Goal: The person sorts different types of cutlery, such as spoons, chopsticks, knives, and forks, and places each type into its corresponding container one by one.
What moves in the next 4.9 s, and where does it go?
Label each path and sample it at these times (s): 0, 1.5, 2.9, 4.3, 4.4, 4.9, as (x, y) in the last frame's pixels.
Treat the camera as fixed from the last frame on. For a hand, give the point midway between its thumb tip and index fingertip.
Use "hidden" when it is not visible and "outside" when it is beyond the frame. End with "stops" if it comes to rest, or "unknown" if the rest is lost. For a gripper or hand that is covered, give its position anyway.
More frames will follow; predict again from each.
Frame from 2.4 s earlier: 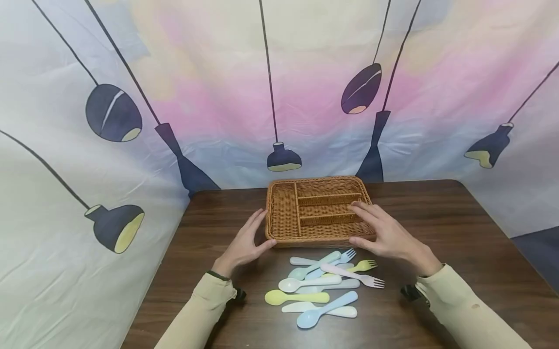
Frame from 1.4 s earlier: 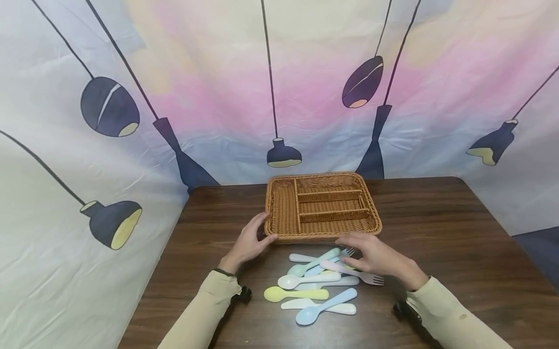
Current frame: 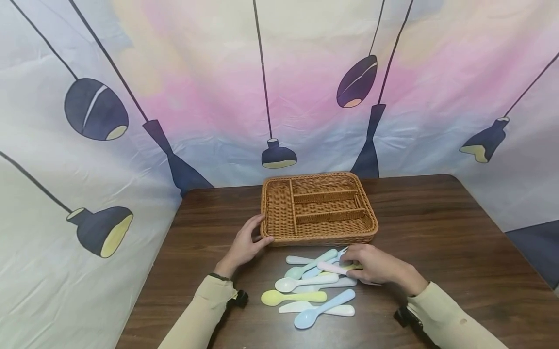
pale pink plastic fork: (346, 271) (343, 259) (336, 223) (337, 228) stops
right hand: (337, 270) (338, 262) (329, 223) (336, 229) (337, 231) (339, 243)

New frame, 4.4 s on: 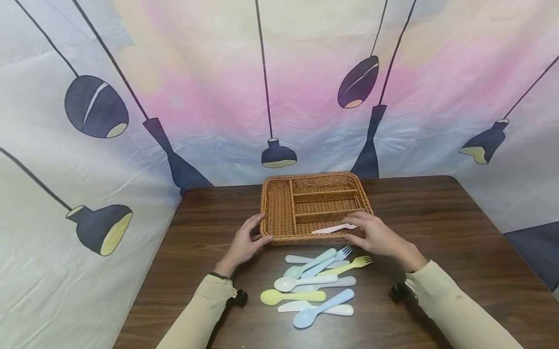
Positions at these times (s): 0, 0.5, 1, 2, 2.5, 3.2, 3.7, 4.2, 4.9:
yellow plastic fork: (347, 268) (347, 268) (347, 268) (347, 268) (347, 268) (349, 268) (356, 268) (364, 267) (363, 261)
right hand: (336, 231) (339, 243) (339, 254) (344, 271) (347, 269) (350, 270) (360, 268) (370, 267) (369, 261)

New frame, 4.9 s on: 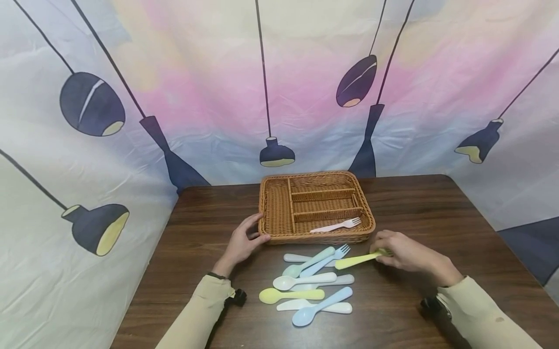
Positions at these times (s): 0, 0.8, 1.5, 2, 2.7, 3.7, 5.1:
yellow plastic fork: (362, 259) (348, 241) (335, 227) (333, 221) (331, 227) stops
right hand: (367, 259) (354, 240) (340, 227) (337, 222) (333, 217) (332, 220) (328, 251)

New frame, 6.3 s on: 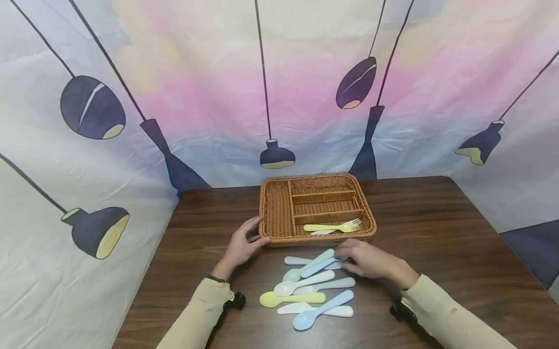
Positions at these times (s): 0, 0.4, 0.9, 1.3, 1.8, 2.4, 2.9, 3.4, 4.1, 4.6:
light blue plastic fork: (326, 263) (328, 263) (329, 266) (332, 265) (341, 264) (347, 262) (352, 261) (353, 255) (346, 244) (341, 233)
right hand: (331, 263) (331, 263) (331, 264) (335, 265) (345, 264) (352, 262) (358, 259) (358, 255) (351, 244) (345, 234)

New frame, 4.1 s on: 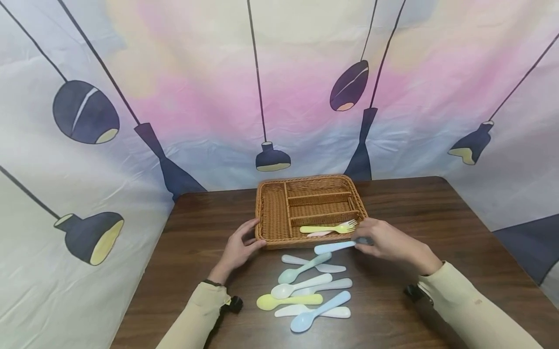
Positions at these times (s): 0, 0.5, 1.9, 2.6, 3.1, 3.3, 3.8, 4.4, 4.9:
light blue plastic fork: (342, 245) (337, 235) (325, 227) stops
right hand: (348, 245) (341, 236) (330, 218) (328, 222) (324, 238) (321, 247) (319, 266) (318, 280) (317, 294)

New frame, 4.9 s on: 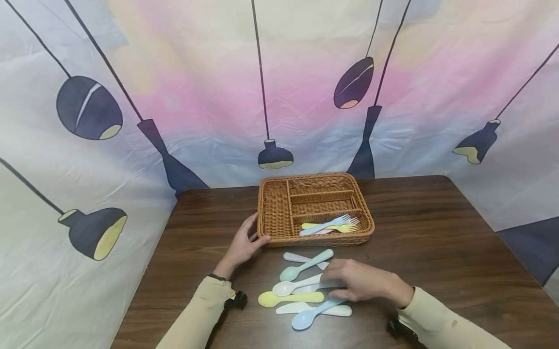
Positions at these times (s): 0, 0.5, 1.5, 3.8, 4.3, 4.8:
light blue plastic spoon: (321, 308) (321, 308) (323, 303) (326, 231) (326, 212) (324, 201)
right hand: (318, 292) (322, 304) (325, 298) (331, 231) (328, 212) (326, 201)

